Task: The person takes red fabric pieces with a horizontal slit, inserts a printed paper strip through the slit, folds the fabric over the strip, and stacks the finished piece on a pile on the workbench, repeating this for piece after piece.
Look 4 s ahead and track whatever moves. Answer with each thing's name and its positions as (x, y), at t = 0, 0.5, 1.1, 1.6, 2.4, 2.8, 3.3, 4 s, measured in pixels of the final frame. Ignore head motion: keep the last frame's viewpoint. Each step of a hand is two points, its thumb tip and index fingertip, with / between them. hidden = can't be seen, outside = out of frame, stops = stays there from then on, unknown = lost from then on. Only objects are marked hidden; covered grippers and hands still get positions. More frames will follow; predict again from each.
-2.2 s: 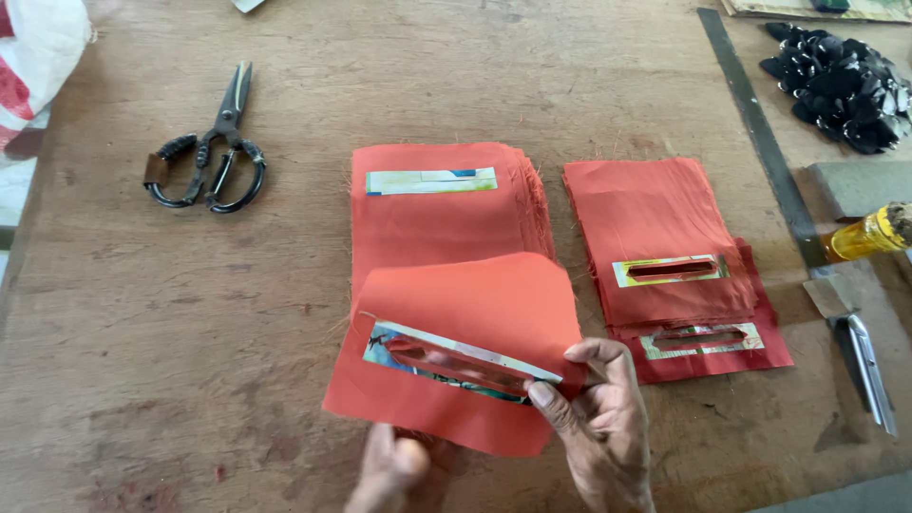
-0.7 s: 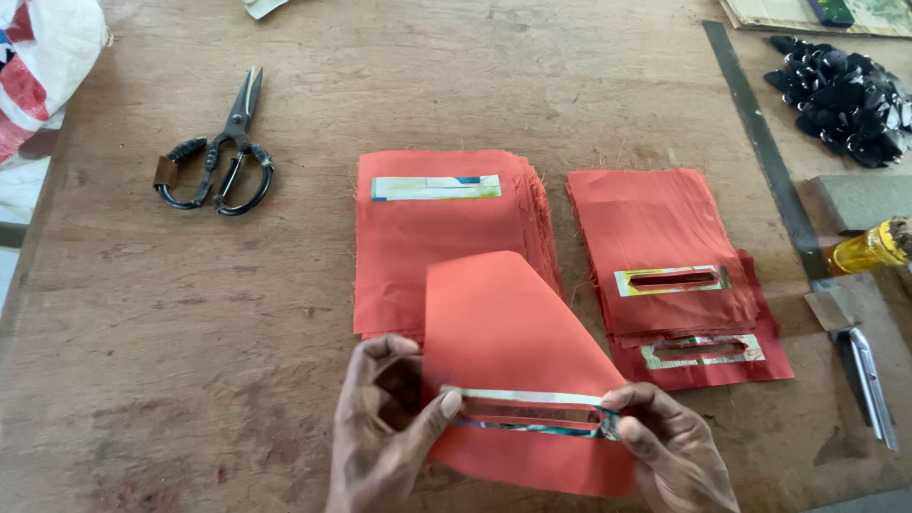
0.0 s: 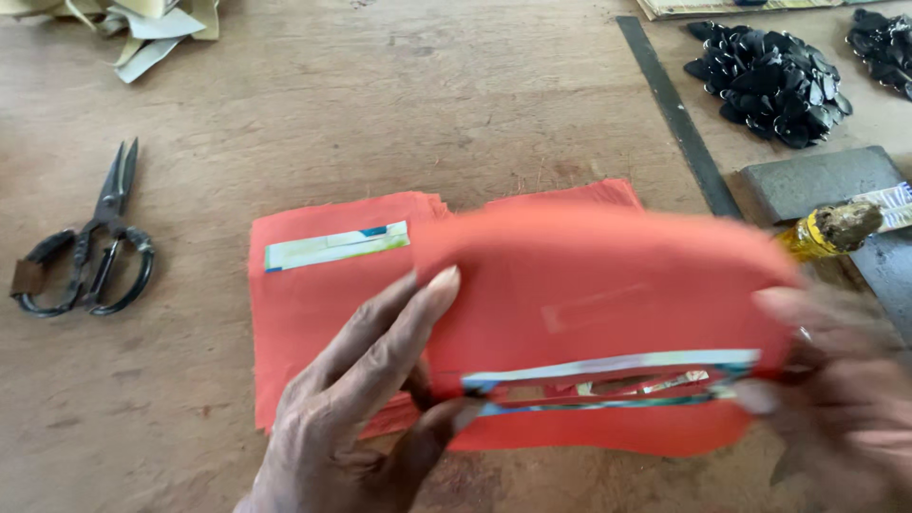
red fabric piece with printed strip: (598, 325) (593, 282) (600, 279) (585, 272) stops
red fabric piece with printed strip: (342, 306) (342, 306) (342, 306) (342, 306) (347, 303) (290, 323) (300, 328) (477, 502)
left hand: (455, 418)/(433, 297) (548, 335)/(515, 251) (548, 336)/(516, 262) (488, 356)/(495, 317) (422, 356)/(428, 344) (92, 298)/(98, 307) (284, 452)/(283, 463) outside/(370, 418)
right hand: (748, 382)/(780, 304) (663, 326)/(666, 273) (683, 294)/(679, 273) (619, 334)/(623, 309) (490, 390)/(475, 350) (479, 390)/(458, 339) (478, 382)/(438, 372) outside/(537, 437)

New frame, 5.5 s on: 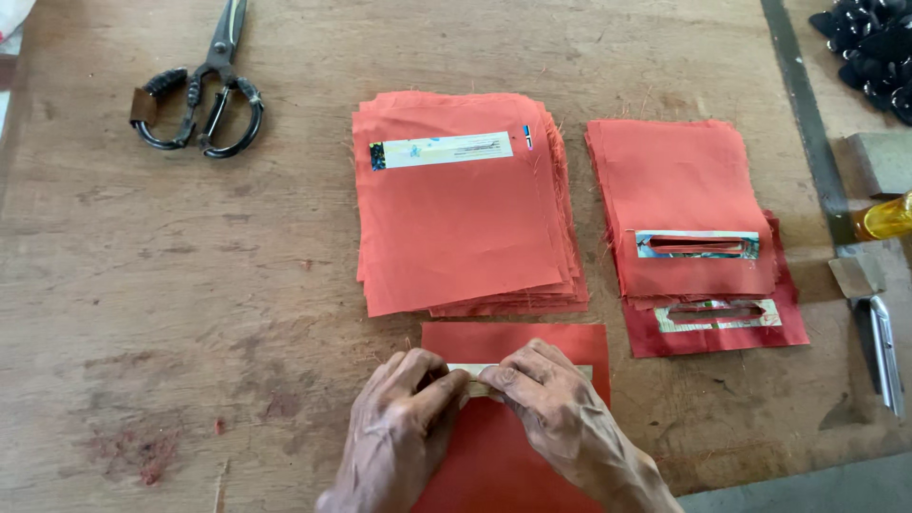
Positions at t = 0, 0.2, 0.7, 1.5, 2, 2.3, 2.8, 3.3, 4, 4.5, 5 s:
left hand: (460, 401)/(463, 378) (461, 398)/(462, 381) (440, 421)/(465, 385) (437, 426)/(462, 394) (436, 426)/(466, 395) (431, 412)/(462, 375) (465, 384)/(463, 368) (462, 437)/(479, 394) (465, 443)/(482, 385) (461, 447)/(473, 382) (453, 455)/(462, 382)
right hand: (505, 393)/(487, 379) (505, 394)/(484, 377) (507, 414)/(483, 382) (511, 425)/(486, 383) (511, 425)/(486, 383) (505, 424)/(485, 388) (524, 421)/(500, 383) (531, 430)/(505, 386) (536, 426)/(511, 385) (562, 429)/(539, 388) (592, 432)/(567, 387)

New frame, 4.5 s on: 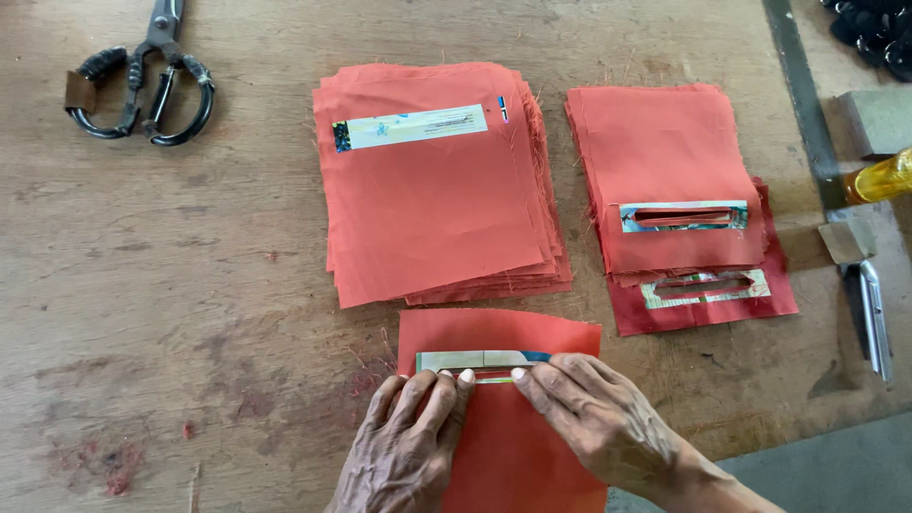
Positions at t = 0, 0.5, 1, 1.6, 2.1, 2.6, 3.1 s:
red fabric piece with printed strip: (497, 426) (497, 425) (490, 425) (488, 419) (486, 402) (647, 256) (530, 322)
left hand: (448, 433)/(457, 368) (440, 442)/(446, 368) (413, 402)/(390, 354) (405, 372)/(381, 336) (423, 415)/(437, 376) (321, 360)/(295, 271) (413, 354)/(383, 316)
right hand: (550, 410)/(524, 371) (580, 411)/(553, 367) (580, 391)/(591, 364) (450, 348)/(446, 304) (550, 326)/(566, 262) (707, 310)/(735, 262) (557, 310)/(588, 254)

